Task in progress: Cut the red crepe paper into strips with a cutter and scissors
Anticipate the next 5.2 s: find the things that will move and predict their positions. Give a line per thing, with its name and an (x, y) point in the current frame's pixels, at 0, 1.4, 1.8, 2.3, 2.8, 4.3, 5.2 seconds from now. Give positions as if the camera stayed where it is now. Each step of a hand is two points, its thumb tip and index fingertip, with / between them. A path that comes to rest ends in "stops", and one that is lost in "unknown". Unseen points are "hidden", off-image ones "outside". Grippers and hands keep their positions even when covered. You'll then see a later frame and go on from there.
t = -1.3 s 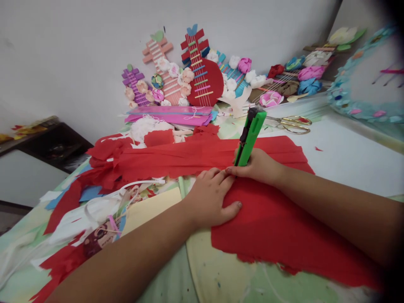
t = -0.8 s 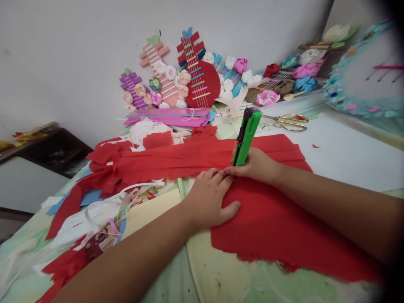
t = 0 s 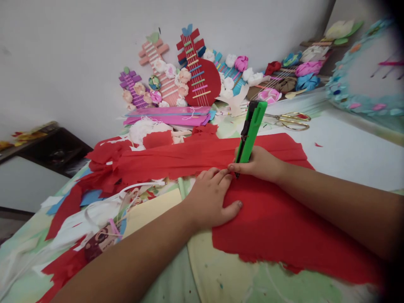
green and black utility cutter: (249, 136) (248, 139) (249, 139) (249, 135) (249, 138) (254, 135) (252, 144)
right hand: (226, 169)/(237, 167) (227, 175)/(238, 167) (227, 170)/(236, 162) (228, 172)/(238, 169) (228, 175)/(241, 171) (230, 172)/(242, 169) (230, 179)/(242, 173)

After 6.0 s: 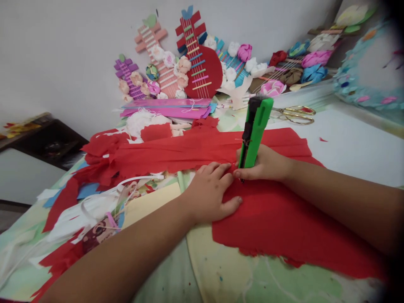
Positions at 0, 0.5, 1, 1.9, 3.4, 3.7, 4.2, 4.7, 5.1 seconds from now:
green and black utility cutter: (254, 135) (253, 137) (253, 140) (256, 121) (260, 139) (270, 135) (262, 139) (264, 144) (264, 139)
right hand: (233, 173)/(244, 169) (233, 176)/(245, 171) (233, 178)/(245, 173) (230, 160)/(242, 158) (231, 177)/(246, 175) (233, 172)/(248, 172) (233, 177)/(246, 177) (232, 182)/(248, 180) (232, 179)/(247, 176)

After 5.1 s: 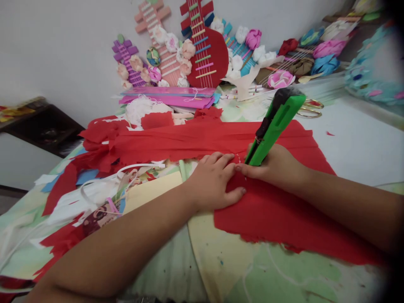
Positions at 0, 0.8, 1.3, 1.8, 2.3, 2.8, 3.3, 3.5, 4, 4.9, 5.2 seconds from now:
green and black utility cutter: (272, 129) (271, 125) (276, 137) (275, 134) (288, 119) (276, 134) (289, 143) (284, 138) (287, 119) (276, 137) (276, 131)
right hand: (236, 169)/(251, 167) (241, 172)/(252, 169) (239, 179)/(251, 176) (238, 174)/(252, 172) (243, 166)/(254, 167) (241, 180)/(253, 176) (243, 185)/(254, 182) (241, 180)/(251, 179) (243, 169)/(254, 168) (244, 187)/(257, 183) (243, 182)/(257, 180)

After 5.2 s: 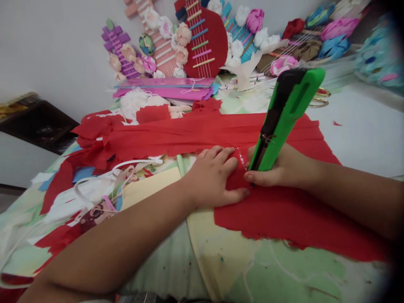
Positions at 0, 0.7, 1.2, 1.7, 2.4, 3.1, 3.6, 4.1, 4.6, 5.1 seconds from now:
green and black utility cutter: (281, 121) (293, 123) (285, 130) (280, 132) (291, 132) (333, 182) (296, 145) (306, 112) (296, 127) (313, 130)
left hand: (246, 192)/(234, 168) (246, 192)/(234, 169) (249, 197)/(235, 168) stops
right hand: (244, 178)/(259, 174) (242, 177)/(257, 175) (249, 185)/(261, 178) (246, 187)/(262, 180) (247, 189)/(260, 183) (253, 204)/(256, 194) (249, 188)/(260, 180) (248, 175)/(262, 170) (250, 191)/(258, 182) (249, 194)/(268, 183)

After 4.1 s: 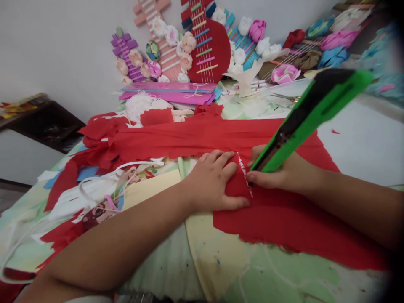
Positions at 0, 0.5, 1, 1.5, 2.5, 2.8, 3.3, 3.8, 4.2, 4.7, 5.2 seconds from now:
green and black utility cutter: (302, 121) (290, 136) (305, 140) (297, 133) (320, 119) (332, 138) (325, 153) (322, 157) (317, 158) hidden (322, 167)
right hand: (246, 180)/(260, 175) (248, 195)/(255, 187) (247, 198)/(265, 189) (246, 189)/(260, 184) (244, 163)/(248, 158) (255, 172)/(255, 172) (249, 192)/(267, 192) (248, 194)/(267, 193) (248, 196)/(268, 194) (271, 159)/(278, 162) (330, 139)/(320, 143)

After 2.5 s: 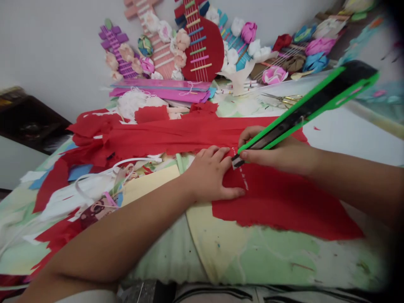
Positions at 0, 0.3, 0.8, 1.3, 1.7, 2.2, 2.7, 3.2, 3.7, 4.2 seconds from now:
green and black utility cutter: (303, 114) (312, 129) (307, 143) (305, 146) (301, 147) (362, 106) (306, 158) (317, 162) stops
gold-handled scissors: (286, 100) (286, 100) (286, 100) (286, 100) (286, 100) (286, 100) (286, 100) (295, 94) (334, 69) hidden
left hand: (244, 194)/(231, 161) (244, 193)/(231, 161) (243, 193)/(231, 161) (243, 193)/(231, 161) (244, 193)/(231, 162) (244, 194)/(232, 161) (242, 191)/(231, 164) (243, 192)/(231, 163) (243, 132)/(232, 122) (284, 131)/(266, 92)
right hand: (240, 155)/(243, 151) (250, 164)/(250, 164) (244, 182)/(260, 181) (244, 184)/(261, 182) (244, 186)/(261, 183) (264, 151)/(270, 154) (312, 134)/(304, 138) (289, 103)/(303, 105) (297, 82)/(295, 85) (276, 95)/(271, 101)

